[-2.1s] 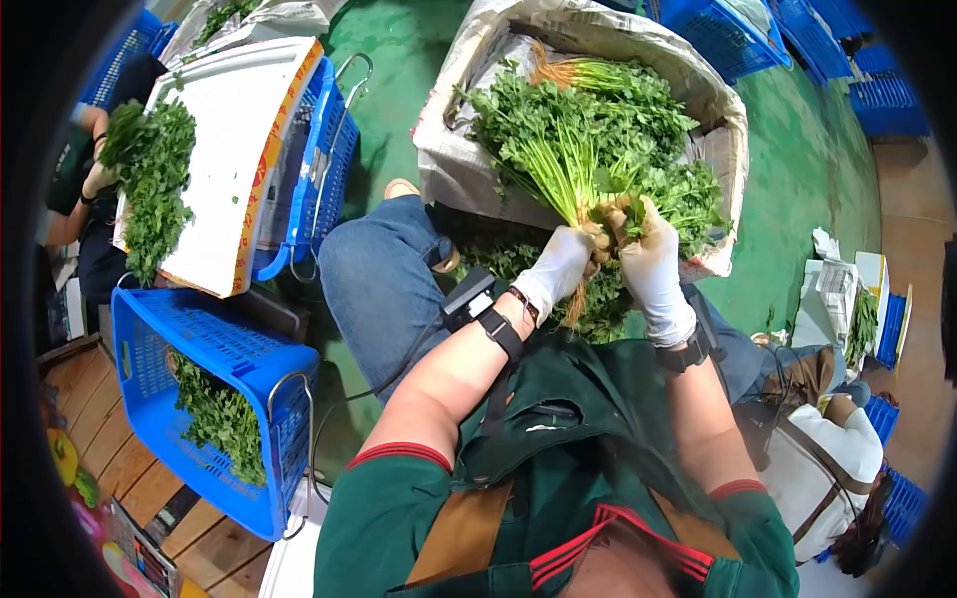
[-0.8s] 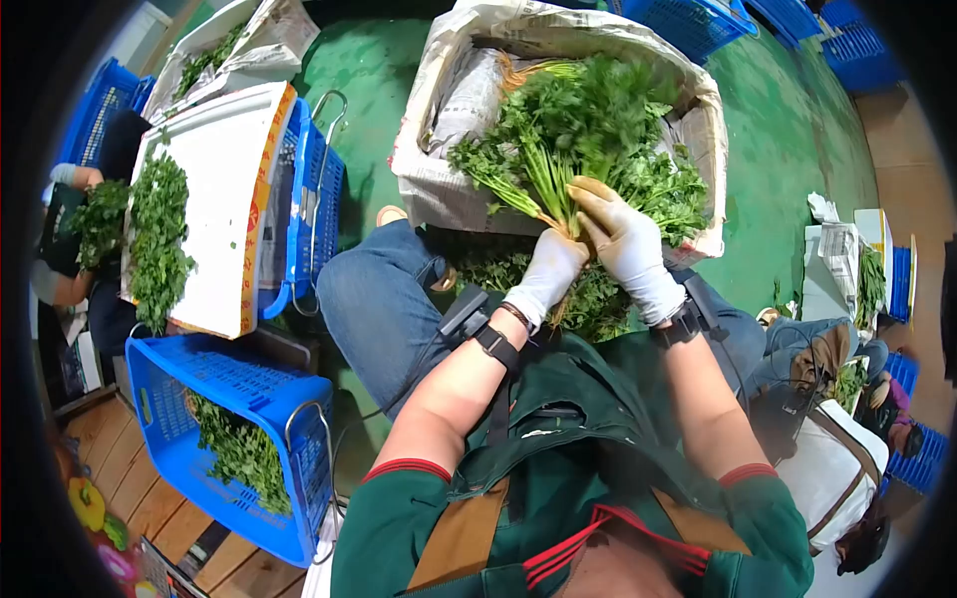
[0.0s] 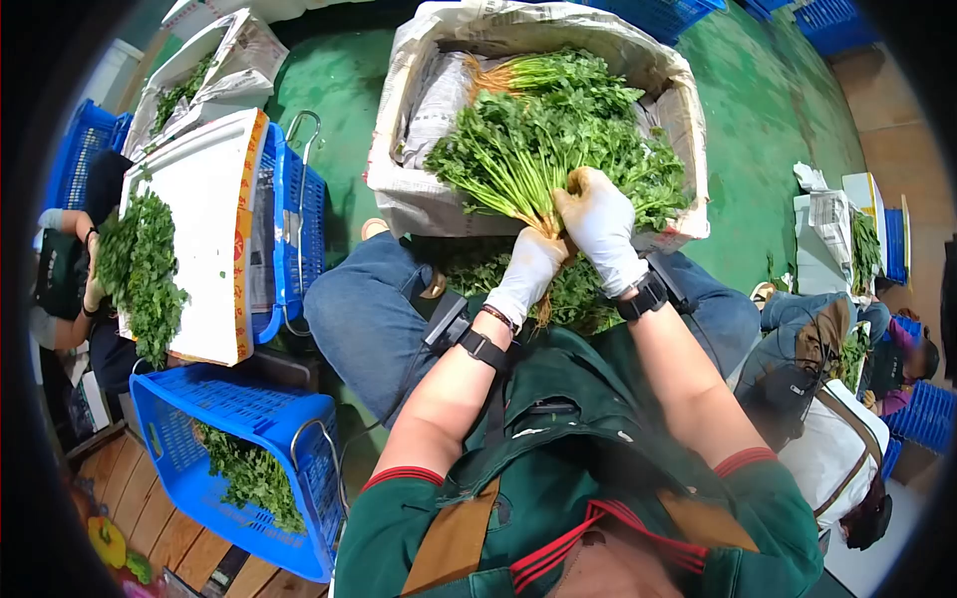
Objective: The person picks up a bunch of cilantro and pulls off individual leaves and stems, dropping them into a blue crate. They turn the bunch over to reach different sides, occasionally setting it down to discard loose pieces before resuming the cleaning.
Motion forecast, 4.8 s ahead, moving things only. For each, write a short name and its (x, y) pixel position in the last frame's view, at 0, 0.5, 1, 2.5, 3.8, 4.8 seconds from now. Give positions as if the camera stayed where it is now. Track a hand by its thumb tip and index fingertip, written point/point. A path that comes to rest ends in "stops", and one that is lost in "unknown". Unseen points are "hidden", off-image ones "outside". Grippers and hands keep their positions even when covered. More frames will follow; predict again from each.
cilantro bunch with roots: (535, 179) (554, 181) (541, 175) (559, 168) (533, 170) (543, 148)
left hand: (581, 234)/(579, 237) (575, 232)/(582, 228) (578, 237)/(572, 222) (558, 219)/(568, 214) (580, 228)/(569, 223) (573, 225)/(572, 205)
right hand: (548, 193)/(575, 182) (577, 310)/(575, 302) (575, 144)/(575, 147) (541, 224)/(542, 226) (537, 160)/(538, 148) (503, 198)/(497, 194)

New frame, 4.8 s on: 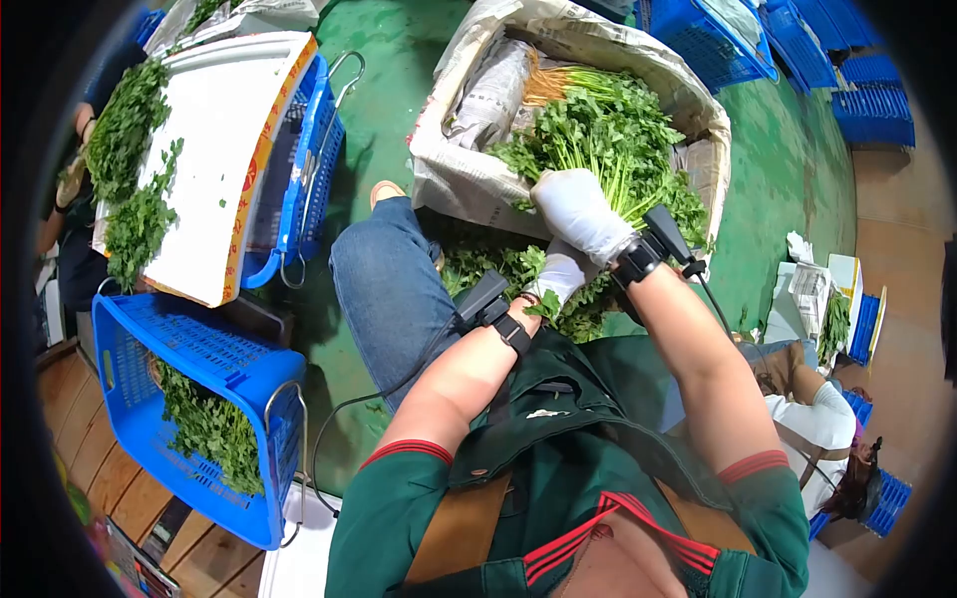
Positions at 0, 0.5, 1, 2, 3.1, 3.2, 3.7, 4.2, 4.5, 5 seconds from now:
cilantro bunch with roots: (595, 167) (599, 167) (617, 187) (769, 178) (644, 209) (637, 204) (629, 210) (633, 208) (627, 207) (620, 206)
left hand: (604, 247)/(604, 227) (598, 243)/(598, 232) (621, 248)/(618, 240) (714, 185)/(721, 144) (638, 262)/(638, 274) (632, 249)/(638, 265) (631, 254)/(641, 265) (623, 233)/(639, 258) (618, 232)/(632, 251) (613, 233)/(631, 252)
right hand: (551, 204)/(545, 198) (571, 198)/(566, 201) (698, 240)/(687, 224) (755, 192)/(716, 176) (664, 258)/(653, 258) (653, 255)/(642, 257) (643, 252)/(626, 258) (648, 250)/(660, 236) (628, 249)/(643, 245) (681, 267)/(675, 260)

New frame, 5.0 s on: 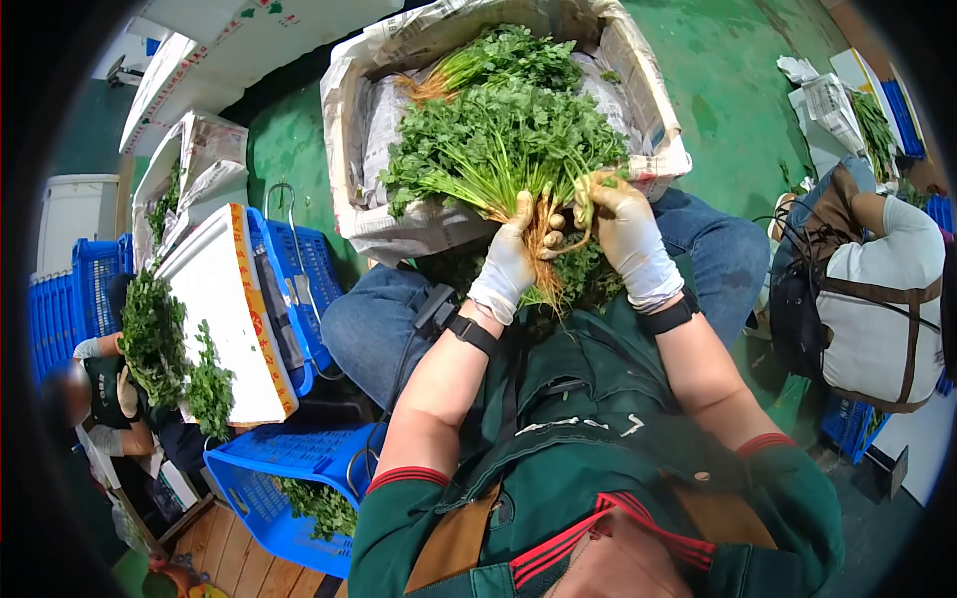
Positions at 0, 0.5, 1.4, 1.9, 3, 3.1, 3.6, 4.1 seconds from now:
left hand: (518, 196)/(554, 199) (515, 193)/(551, 200) (513, 191)/(542, 206) (506, 194)/(539, 206) (519, 194)/(544, 211) (514, 194)/(538, 210) (520, 200)/(533, 213) (537, 210)/(544, 215)
right hand: (593, 185)/(584, 182) (554, 175)/(559, 172) (628, 233)/(639, 231) (542, 207)/(556, 203) (551, 207)/(548, 209) (548, 254)/(555, 258) (589, 157)/(593, 161) (570, 259)/(573, 253)

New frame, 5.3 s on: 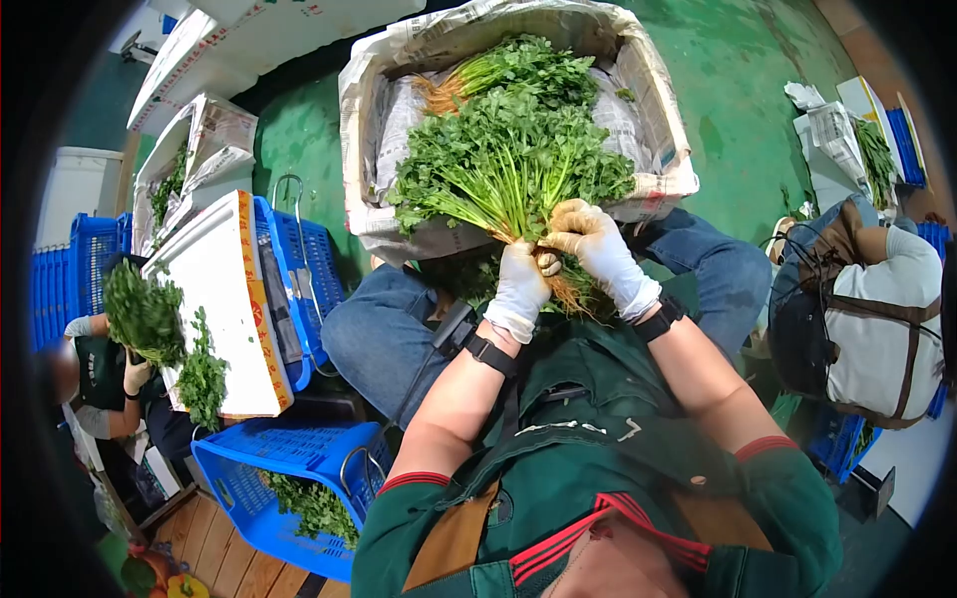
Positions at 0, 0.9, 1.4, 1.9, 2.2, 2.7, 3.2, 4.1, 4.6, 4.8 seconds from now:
cilantro bunch with roots: (508, 179) (511, 182) (498, 178) (514, 178) (517, 171) (513, 175) (520, 178) (504, 178) (485, 181) (489, 179)
left hand: (535, 230)/(544, 223) (536, 222)/(541, 225) (516, 212)/(532, 216) (516, 213)/(538, 224) (526, 221)/(536, 227) (537, 223)/(542, 233) (546, 228)/(552, 229) (539, 218)/(544, 226) (537, 227)/(538, 225) (520, 212)/(541, 219)
right hand: (550, 243)/(554, 238) (613, 298)/(616, 275) (537, 153)/(539, 157) (552, 284)/(564, 299) (560, 214)/(568, 203) (583, 208)/(581, 205) (570, 221)/(568, 222) (613, 267)/(614, 279) (524, 199)/(539, 202) (535, 192)/(540, 201)

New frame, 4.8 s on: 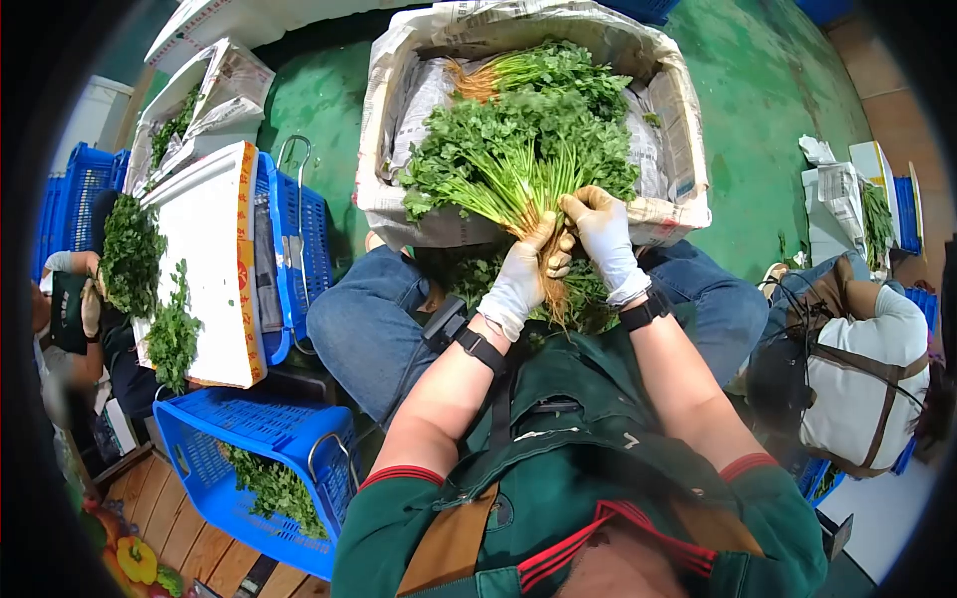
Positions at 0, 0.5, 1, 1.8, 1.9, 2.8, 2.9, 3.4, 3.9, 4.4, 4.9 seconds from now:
left hand: (546, 216)/(565, 226) (553, 225)/(567, 229) (545, 217)/(557, 232) (564, 228)/(571, 240) (560, 221)/(566, 233) (559, 221)/(561, 226) (557, 219)/(559, 226) (538, 209)/(557, 224) (540, 214)/(553, 226) (555, 227)/(565, 231) (540, 215)/(556, 222)
right hand: (562, 198)/(565, 209) (569, 186)/(573, 195) (592, 243)/(593, 243) (572, 262)/(565, 268) (561, 305)/(566, 304) (536, 138)/(558, 140) (556, 137)/(566, 136) (545, 196)/(552, 195) (552, 208)/(557, 217) (550, 197)/(573, 204) (568, 206)/(580, 222)

